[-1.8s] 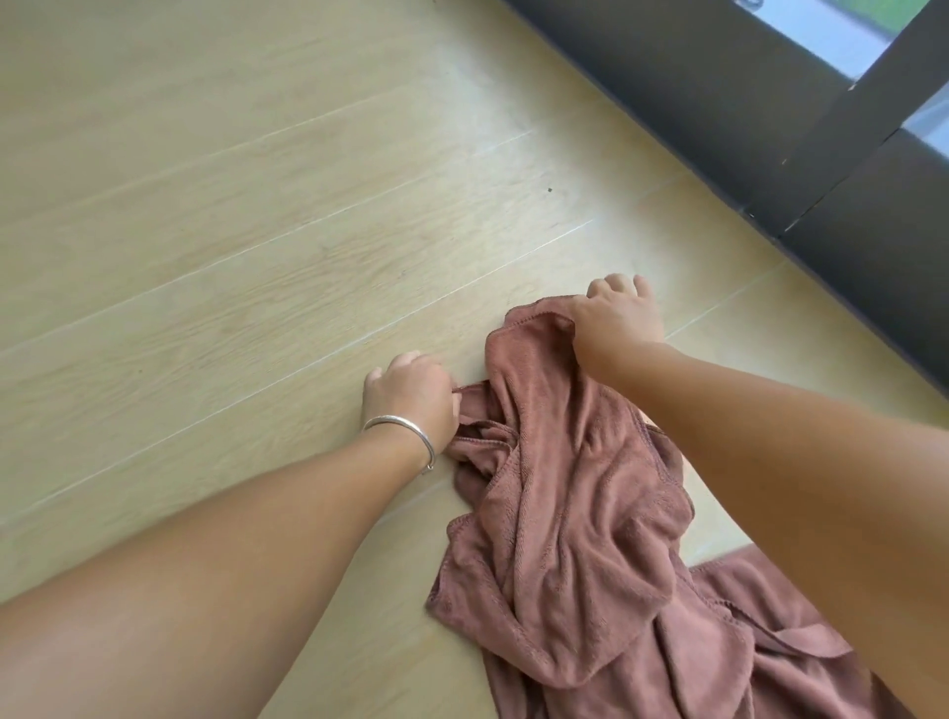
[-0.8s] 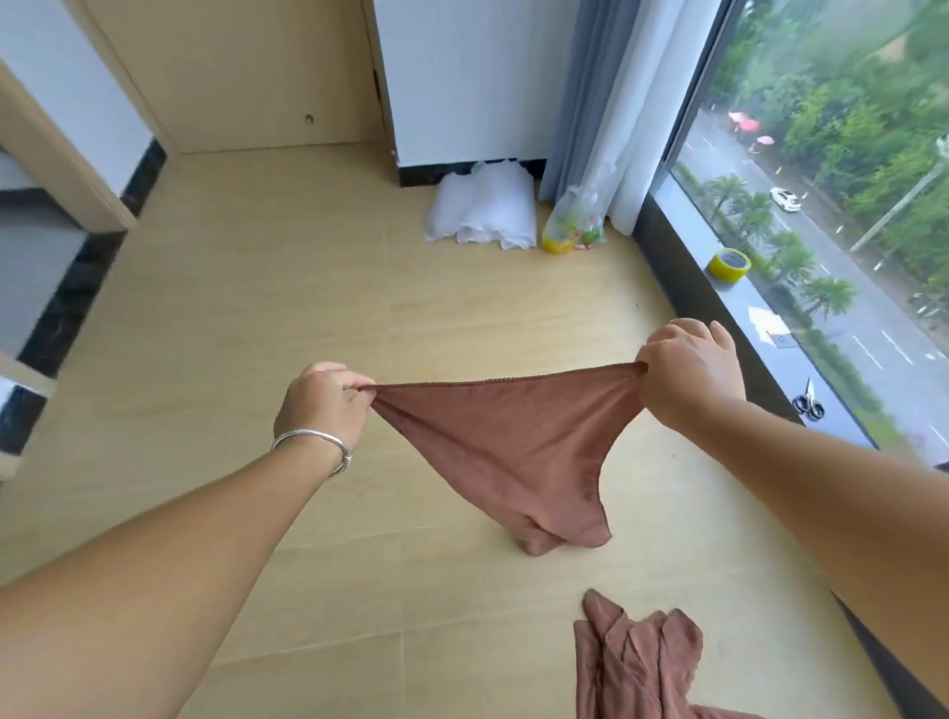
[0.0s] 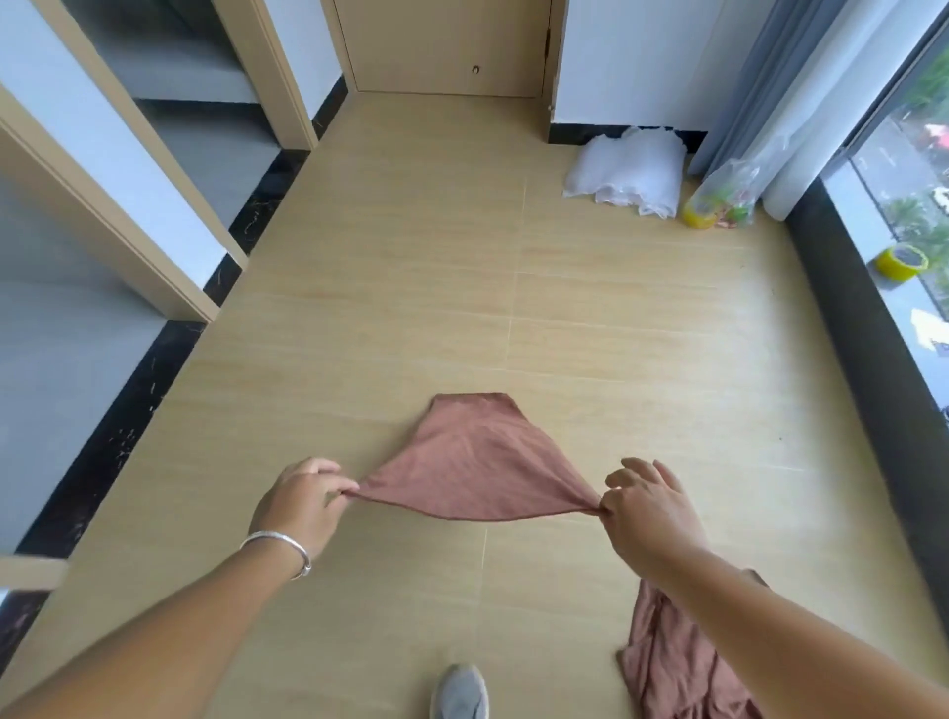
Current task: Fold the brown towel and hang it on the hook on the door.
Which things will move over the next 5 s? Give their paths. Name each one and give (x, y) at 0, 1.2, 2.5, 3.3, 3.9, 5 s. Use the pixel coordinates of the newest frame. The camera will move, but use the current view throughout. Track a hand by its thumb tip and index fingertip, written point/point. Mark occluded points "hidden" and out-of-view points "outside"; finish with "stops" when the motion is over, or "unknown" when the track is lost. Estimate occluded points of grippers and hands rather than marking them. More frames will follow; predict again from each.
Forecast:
brown towel: (477, 467) (465, 620) (469, 595) (473, 549) (474, 543) (464, 547)
left hand: (344, 499)/(357, 497) (398, 542)/(400, 546) (437, 512)/(433, 508) (431, 476)/(426, 472) (421, 478)/(419, 466) (390, 605)/(399, 578)
right hand: (596, 501)/(592, 500) (545, 561)/(544, 559) (508, 531)/(506, 523) (524, 483)/(532, 481) (535, 471)/(540, 457) (535, 603)/(525, 582)

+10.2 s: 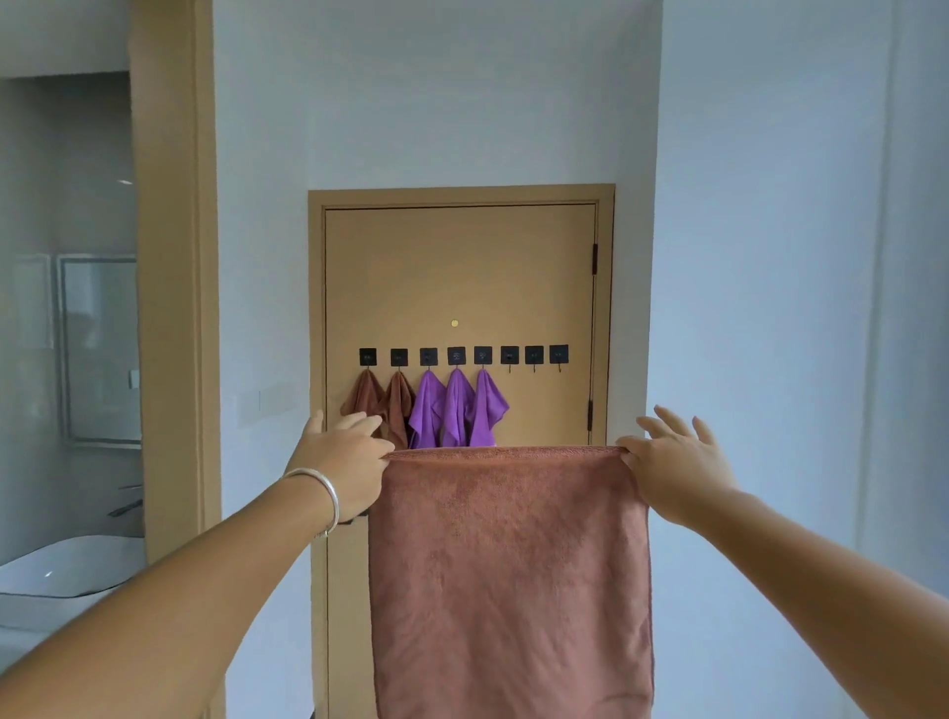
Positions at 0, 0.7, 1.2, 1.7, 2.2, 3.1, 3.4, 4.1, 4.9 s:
brown towel: (512, 589) (499, 470) (496, 447) (503, 417) (504, 408) (506, 416) (509, 417) stops
left hand: (373, 455)/(396, 441) (431, 396)/(439, 392) (439, 393)/(444, 388) (454, 372)/(462, 369) (464, 369)/(484, 364) (491, 390)/(492, 391) (492, 403)/(496, 399) (495, 400)/(495, 402) (573, 389)/(578, 367)
right hand: (629, 450)/(616, 439) (571, 403)/(567, 396) (551, 391)/(548, 391) (547, 367)/(543, 364) (549, 373)/(535, 371) (524, 387)/(519, 384) (521, 402)/(517, 393) (540, 399)/(542, 395) (594, 399)/(603, 381)

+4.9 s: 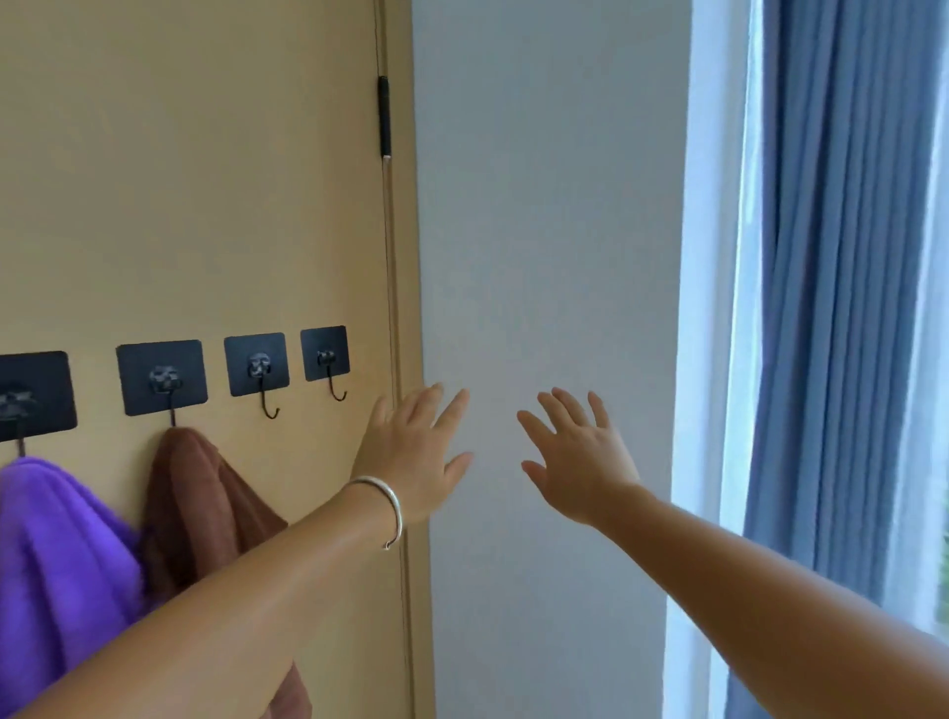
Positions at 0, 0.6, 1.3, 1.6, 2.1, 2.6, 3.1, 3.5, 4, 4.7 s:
left hand: (468, 447)/(460, 383) (885, 504)/(870, 416) unknown
right hand: (522, 457)/(522, 406) outside unknown

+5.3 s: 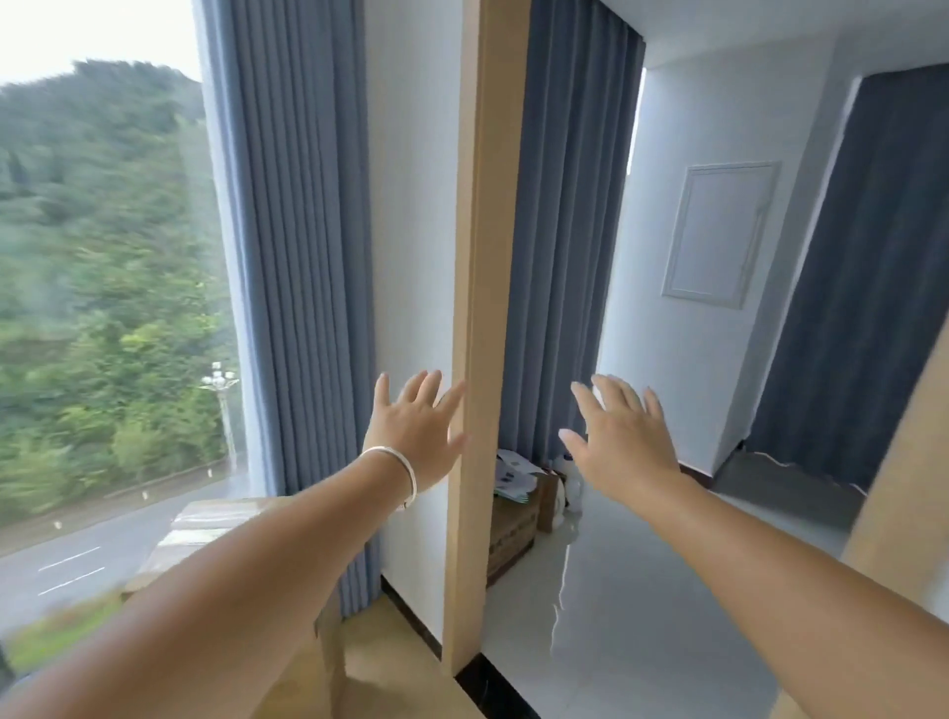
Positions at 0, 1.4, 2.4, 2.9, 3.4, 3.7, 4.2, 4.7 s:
left hand: (471, 427)/(462, 375) outside outside outside outside outside outside outside
right hand: (564, 425)/(577, 378) (57, 649)/(52, 621) outside outside outside outside outside outside

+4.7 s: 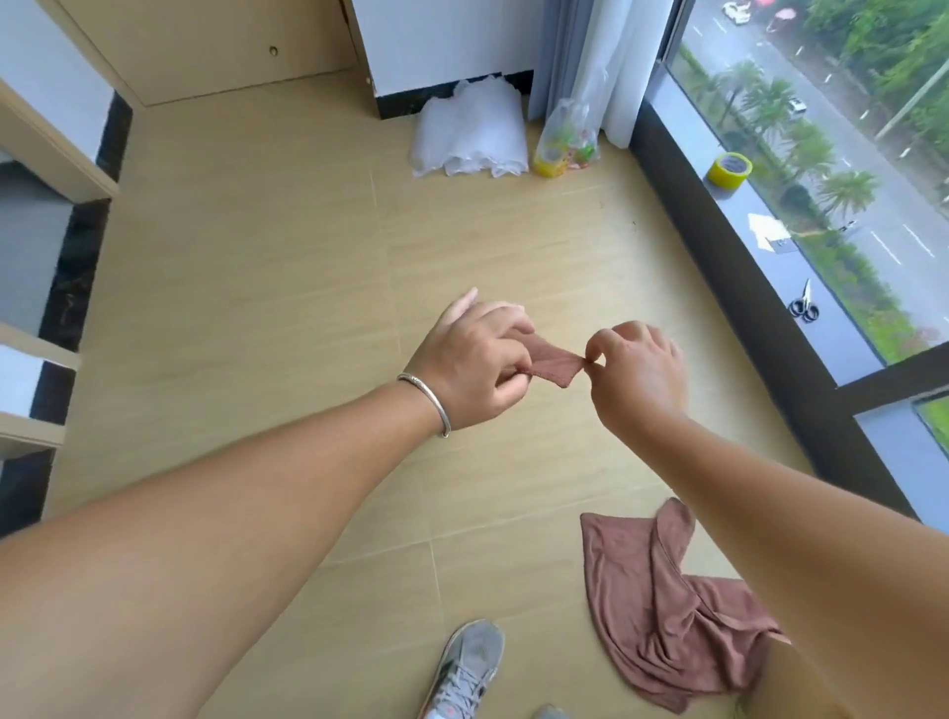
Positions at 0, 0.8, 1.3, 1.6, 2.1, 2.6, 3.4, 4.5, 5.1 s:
brown towel: (549, 360) (476, 486) (476, 486) (479, 489) (468, 481) (427, 444) (330, 370) (366, 578) (418, 564)
left hand: (520, 375)/(520, 377) (429, 614)/(428, 592) (407, 583)/(416, 557) (405, 579)/(413, 556) (395, 569)/(397, 560) (306, 444)/(308, 435) (85, 280)/(127, 279) (247, 707)/(256, 696) (330, 525)/(332, 528)
right hand: (592, 355)/(588, 352) (545, 608)/(548, 575) (498, 607)/(496, 564) (500, 601)/(496, 568) (522, 573)/(521, 570) (514, 428)/(508, 426) (416, 252)/(420, 260) (483, 640)/(475, 627) (474, 509)/(476, 502)

